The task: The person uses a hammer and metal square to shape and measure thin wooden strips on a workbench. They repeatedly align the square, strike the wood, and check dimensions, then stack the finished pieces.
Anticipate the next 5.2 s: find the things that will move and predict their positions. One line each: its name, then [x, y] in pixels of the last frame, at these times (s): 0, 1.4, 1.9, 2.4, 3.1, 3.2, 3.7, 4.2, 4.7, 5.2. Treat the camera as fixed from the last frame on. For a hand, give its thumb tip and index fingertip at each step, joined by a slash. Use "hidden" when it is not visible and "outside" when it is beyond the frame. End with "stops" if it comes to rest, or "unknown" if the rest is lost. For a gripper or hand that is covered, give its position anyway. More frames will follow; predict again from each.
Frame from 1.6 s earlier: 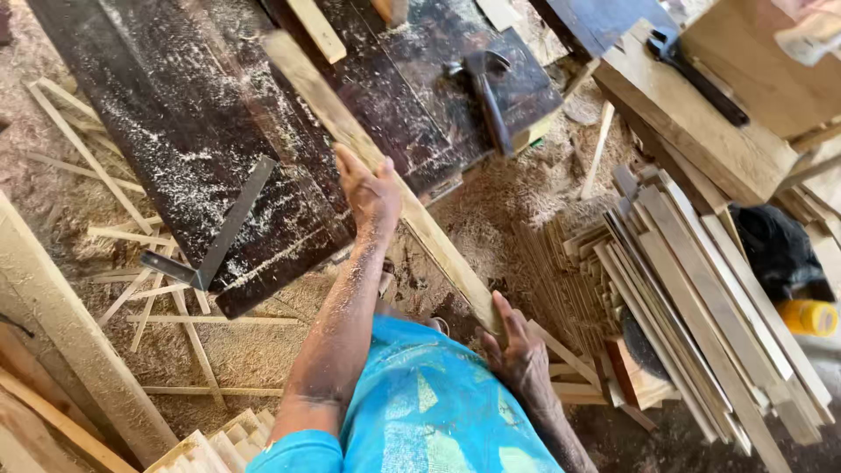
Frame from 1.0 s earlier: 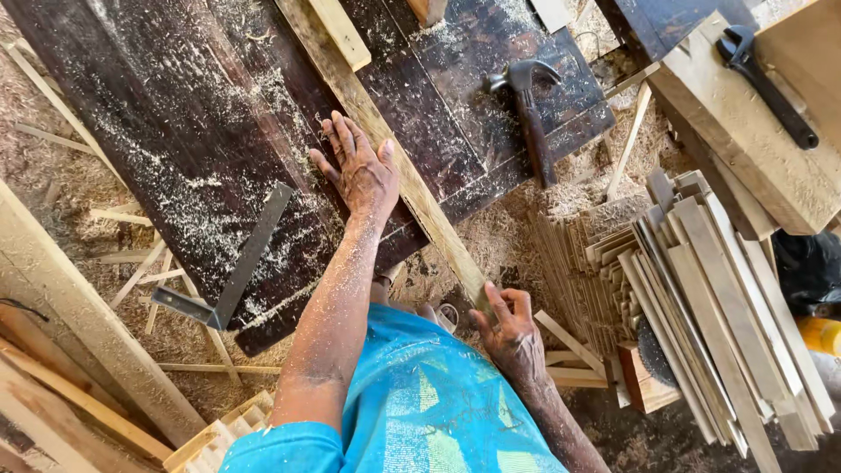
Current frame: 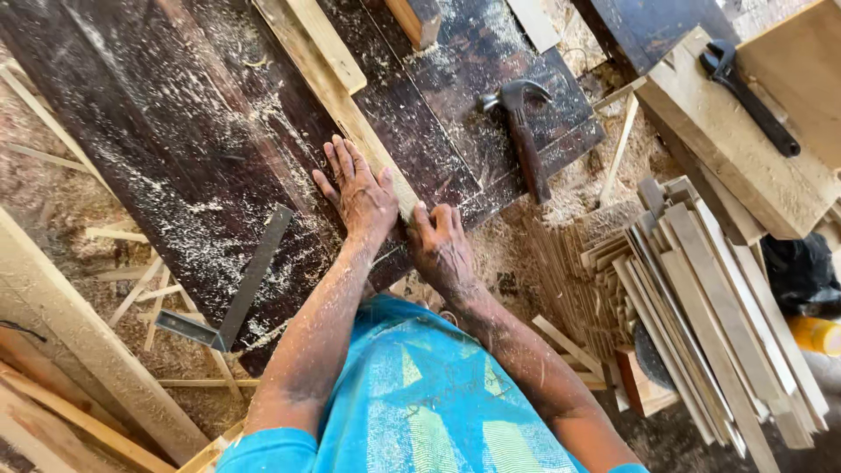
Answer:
rough yellowish wooden strip: [335, 99] [331, 62] [333, 61] [329, 60] [324, 57] [319, 47] [304, 32] outside [239, 19] [293, 156]
thin wooden offcut: hidden hidden hidden hidden hidden hidden hidden hidden [194, 17] [128, 145]
metal try square: [248, 289] [248, 289] [248, 289] [248, 289] [248, 289] [248, 289] [248, 289] [248, 289] [248, 289] [266, 278]
left hand: [387, 169]/[340, 139] [398, 154]/[355, 126] [404, 156]/[359, 129] [397, 153]/[352, 124] [380, 131]/[335, 98] [375, 122]/[332, 90] [356, 107]/[326, 79] [333, 109]/[348, 105] [227, 83]/[245, 87] [287, 276]/[258, 269]
right hand: [413, 228]/[418, 204] outside unknown

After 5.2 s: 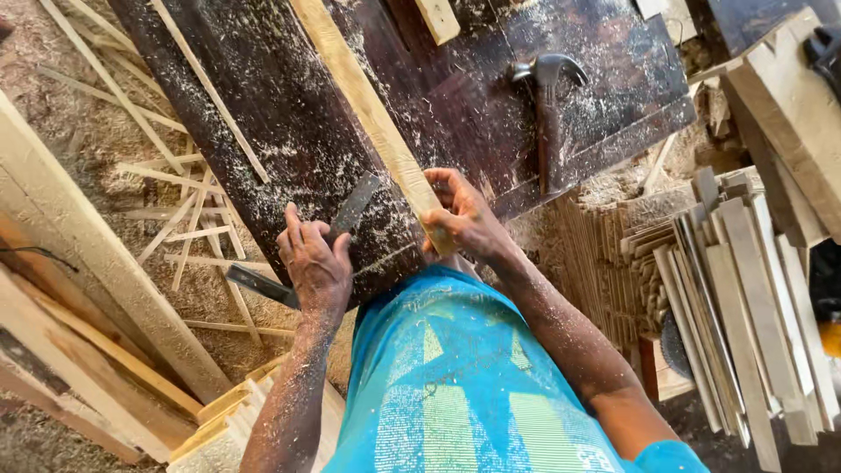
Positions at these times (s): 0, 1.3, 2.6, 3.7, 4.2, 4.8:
rough yellowish wooden strip: [368, 112] [462, 228] [385, 123] [385, 123] [404, 121] [456, 121]
metal try square: [331, 236] [376, 281] [322, 203] stops
claw hammer: [548, 116] [548, 116] [538, 73] [579, 100] [595, 113] [595, 113]
left hand: [347, 236]/[322, 226] [419, 250]/[412, 227] [463, 22]/[418, 36] [481, 82]/[440, 67] [419, 118]/[372, 85] [447, 105]/[410, 75]
right hand: [429, 214]/[426, 187] [486, 253]/[475, 206] [524, 61]/[543, 49] [565, 102]/[577, 86] [489, 282]/[504, 242] [530, 304]/[541, 272]

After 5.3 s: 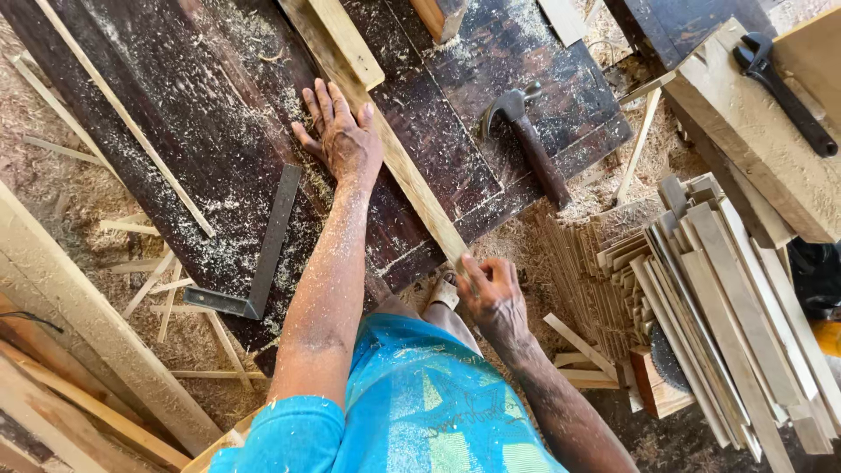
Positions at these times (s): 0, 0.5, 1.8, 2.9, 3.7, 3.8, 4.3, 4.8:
rough yellowish wooden strip: [374, 129] [330, 63] outside [410, 220] [397, 156] [383, 137] [353, 92] outside
left hand: [365, 105]/[325, 81] [365, 110]/[325, 82] [334, 77]/[327, 80] [291, 130]/[300, 107] [392, 134]/[347, 104] [382, 120]/[336, 91] [377, 114]/[330, 85] [364, 74]/[361, 54]
right hand: [460, 280]/[465, 256] [406, 195]/[407, 182] [354, 101]/[353, 80] [536, 342]/[545, 324] [488, 325]/[491, 288] [479, 309]/[478, 275] [437, 239]/[432, 214] [385, 144]/[398, 97]

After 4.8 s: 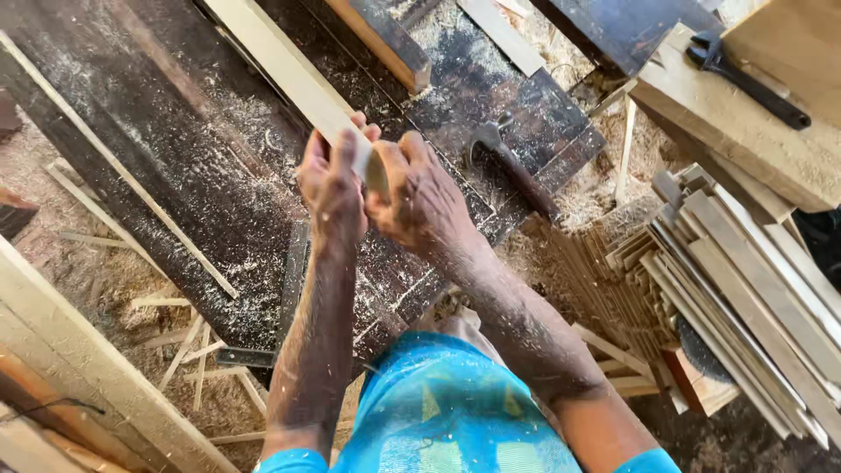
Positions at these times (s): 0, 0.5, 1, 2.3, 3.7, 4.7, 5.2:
rough yellowish wooden strip: [292, 72] [558, 174] [565, 437] [575, 410] [598, 423] outside [580, 363]
bundle of wooden strips: [620, 368] [620, 368] [620, 368] [591, 367] [617, 408] [428, 387] [422, 376]
left hand: [350, 137]/[346, 120] [348, 255]/[339, 243] [462, 397]/[478, 378] [605, 376]/[635, 353] [596, 435]/[585, 425] [430, 411]/[415, 410] [438, 396]/[421, 397]
right hand: [378, 192]/[383, 150] [543, 322]/[563, 315] outside [587, 408]/[582, 416] [589, 431]/[574, 430] outside [583, 416]/[572, 425]

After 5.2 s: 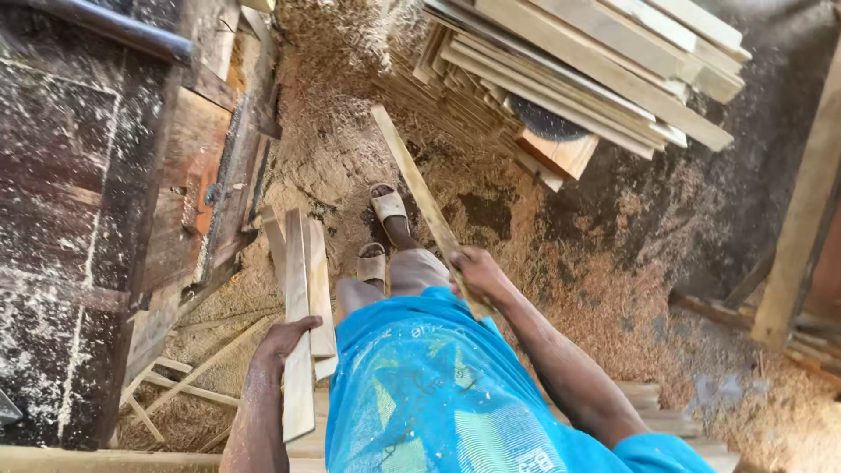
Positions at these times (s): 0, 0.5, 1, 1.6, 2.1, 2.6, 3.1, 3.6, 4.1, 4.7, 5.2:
rough yellowish wooden strip: [427, 208] [370, 81] [315, 36] hidden hidden hidden hidden hidden hidden hidden hidden
bundle of wooden strips: [300, 309] [324, 291] [404, 186] [508, 145] [305, 10] outside outside stops
pale wooden strip: hidden hidden hidden hidden hidden hidden outside [126, 106] [99, 183] [138, 201] [120, 172]
left hand: [323, 317]/[316, 326] [334, 300]/[339, 314] [424, 176]/[438, 181] [454, 135]/[456, 142] [273, 51]/[210, 4] unknown
right hand: [454, 255]/[451, 268] [375, 120]/[375, 135] [389, 158]/[398, 155] [583, 249]/[573, 220] [438, 104]/[423, 75] outside outside [274, 129]/[272, 129] [376, 199]/[358, 171] [399, 260]/[396, 241] [367, 263]/[352, 216]

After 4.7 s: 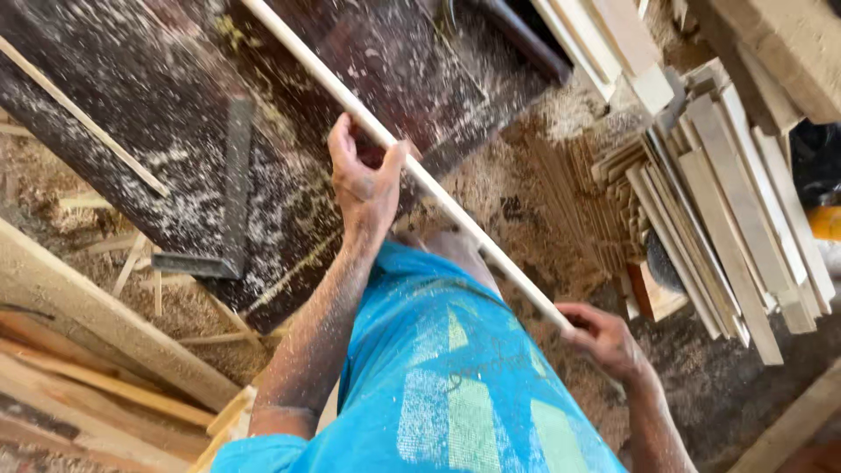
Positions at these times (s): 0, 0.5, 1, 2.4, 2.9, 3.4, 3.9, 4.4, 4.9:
metal try square: [236, 200] [236, 200] [236, 200] [277, 173] [276, 143] [279, 144] [277, 146] [268, 176] [245, 198]
pale wooden strip: [414, 168] [413, 136] [395, 113] [448, 221] [451, 242] [461, 239] [458, 237] [472, 236] [431, 151]
left hand: [402, 145]/[351, 118] [392, 112]/[334, 74] [368, 75]/[307, 36] [312, 126]/[285, 104] [334, 108]/[314, 96] [334, 106]/[314, 99] [333, 106]/[314, 98] [312, 134]/[292, 123] [437, 154]/[379, 130]
right hand: [563, 330]/[557, 309] [531, 315]/[550, 275] [529, 309]/[541, 266] [595, 421]/[608, 383] [604, 432]/[616, 398] [608, 435]/[622, 394] [606, 427]/[617, 391] [610, 417]/[619, 378] [571, 331]/[576, 293]

